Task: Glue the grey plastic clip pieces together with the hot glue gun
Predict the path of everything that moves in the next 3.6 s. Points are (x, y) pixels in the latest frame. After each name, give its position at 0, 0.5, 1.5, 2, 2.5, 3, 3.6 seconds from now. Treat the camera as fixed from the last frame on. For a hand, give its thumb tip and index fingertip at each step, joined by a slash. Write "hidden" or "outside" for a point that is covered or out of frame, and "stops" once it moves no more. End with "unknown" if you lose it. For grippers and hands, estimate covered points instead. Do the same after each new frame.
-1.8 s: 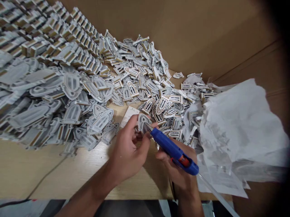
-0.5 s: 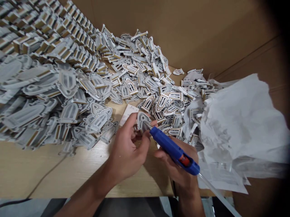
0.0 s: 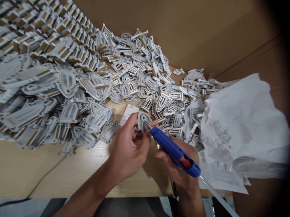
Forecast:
blue hot glue gun: (175, 152) (176, 153) hidden hidden (185, 155) (175, 153) (174, 152)
grey arched plastic clip: (144, 122) (144, 121) (146, 124) (149, 126) (149, 130) stops
left hand: (156, 131)/(153, 119) (156, 132)/(154, 121) (156, 131)/(153, 122) (155, 131)/(152, 126) (154, 127)/(150, 119) (152, 125)/(146, 119) (152, 125)/(147, 119)

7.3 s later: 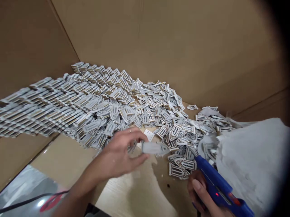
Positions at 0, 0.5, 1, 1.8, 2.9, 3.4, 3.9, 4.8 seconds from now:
blue hot glue gun: (221, 187) (217, 187) (213, 188) (204, 189) (200, 192) (212, 207) outside outside
grey arched plastic clip: (155, 148) (109, 89) hidden hidden hidden hidden hidden hidden
grey arched plastic clip: hidden hidden hidden hidden hidden hidden (150, 125) (155, 168)
left hand: (145, 152)/(148, 144) (117, 90)/(110, 96) (144, 103)/(140, 106) (134, 172)/(137, 175) (159, 151)/(159, 147) (146, 123)/(149, 119) (152, 131)/(152, 128) (164, 167)/(157, 160)

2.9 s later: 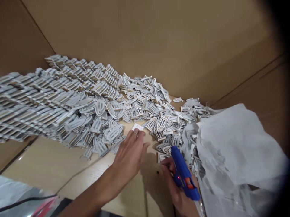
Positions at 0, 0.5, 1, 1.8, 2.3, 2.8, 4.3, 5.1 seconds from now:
blue hot glue gun: (183, 172) (192, 183) (204, 196) (190, 199) (164, 202) (150, 188) (145, 182) (152, 200)
grey arched plastic clip: hidden hidden (138, 119) (143, 158) (134, 171) (128, 181) (126, 179) (119, 179)
left hand: (147, 142)/(147, 139) (134, 118)/(137, 114) (140, 125)/(139, 122) (150, 156)/(145, 150) (136, 175)/(136, 163) (130, 187)/(132, 172) (132, 183)/(127, 174) (131, 186)/(125, 173)

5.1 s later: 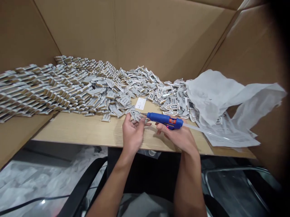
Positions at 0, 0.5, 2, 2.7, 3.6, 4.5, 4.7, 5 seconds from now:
blue hot glue gun: (165, 121) (160, 121) (161, 121) (160, 121) (157, 122) (180, 111) (200, 110) (200, 111)
grey arched plastic clip: (137, 116) (137, 117) (138, 116) (138, 116) (136, 115) (140, 117) (141, 116) (146, 117)
left hand: (148, 115)/(140, 114) (150, 117)/(141, 115) (151, 116)/(143, 113) (151, 116)/(143, 113) (150, 116)/(141, 113) (150, 116)/(139, 116) (149, 117)/(142, 117) (146, 117)/(143, 120)
right hand: (154, 124)/(157, 126) (153, 126)/(156, 126) (152, 125)/(154, 129) (151, 125)/(154, 128) (146, 126)/(157, 131) (168, 109)/(167, 118) (191, 106)/(181, 114) (194, 108)/(179, 115)

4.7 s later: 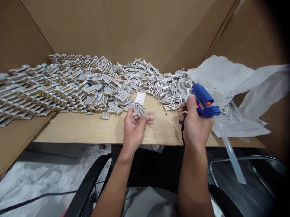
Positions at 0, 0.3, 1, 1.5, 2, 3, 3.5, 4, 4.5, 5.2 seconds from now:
blue hot glue gun: (204, 101) (204, 101) (167, 115) (167, 115) (166, 115) (163, 115) (172, 108) (171, 107) (182, 104) (183, 105)
grey arched plastic clip: (141, 111) (146, 112) (145, 115) (144, 115) (143, 115) (143, 114) (147, 114) (148, 114) (155, 114) (77, 82)
left hand: (149, 112)/(142, 112) (146, 111)/(143, 115) (148, 113)/(143, 116) (148, 113)/(142, 117) (147, 114)/(142, 117) (146, 113)/(140, 118) (151, 113)/(144, 116) (153, 114)/(146, 110) (157, 119)/(153, 111) (81, 84)/(79, 88)
right hand: (194, 96)/(183, 107) (197, 99)/(181, 108) (157, 120)/(164, 126) (156, 119)/(162, 127) (156, 120)/(163, 127) (153, 121)/(164, 126) (159, 110)/(160, 117) (157, 111)/(161, 116) (163, 105)/(166, 114) (164, 107)/(170, 115)

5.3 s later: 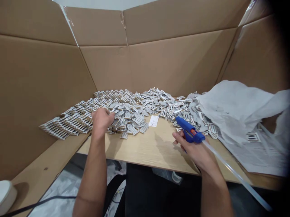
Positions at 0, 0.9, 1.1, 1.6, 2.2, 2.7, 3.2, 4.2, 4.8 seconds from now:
blue hot glue gun: (189, 130) (209, 129) (213, 130) (209, 130) (206, 130) (210, 130) (194, 129) (208, 129) (210, 129)
left hand: (114, 113)/(112, 118) (148, 113)/(150, 116) (158, 134)/(156, 134) (155, 140)/(156, 141) (151, 141)/(153, 136) (150, 142)/(151, 141) (177, 134)/(175, 136) (151, 113)/(151, 111) (175, 119)/(173, 118)
right hand: (172, 131)/(181, 138) (191, 126)/(194, 134) (195, 127)/(197, 135) (193, 129)/(197, 137) (192, 130)/(196, 136) (194, 128)/(197, 136) (181, 130)/(183, 133) (191, 127)/(193, 133) (193, 125)/(195, 131)

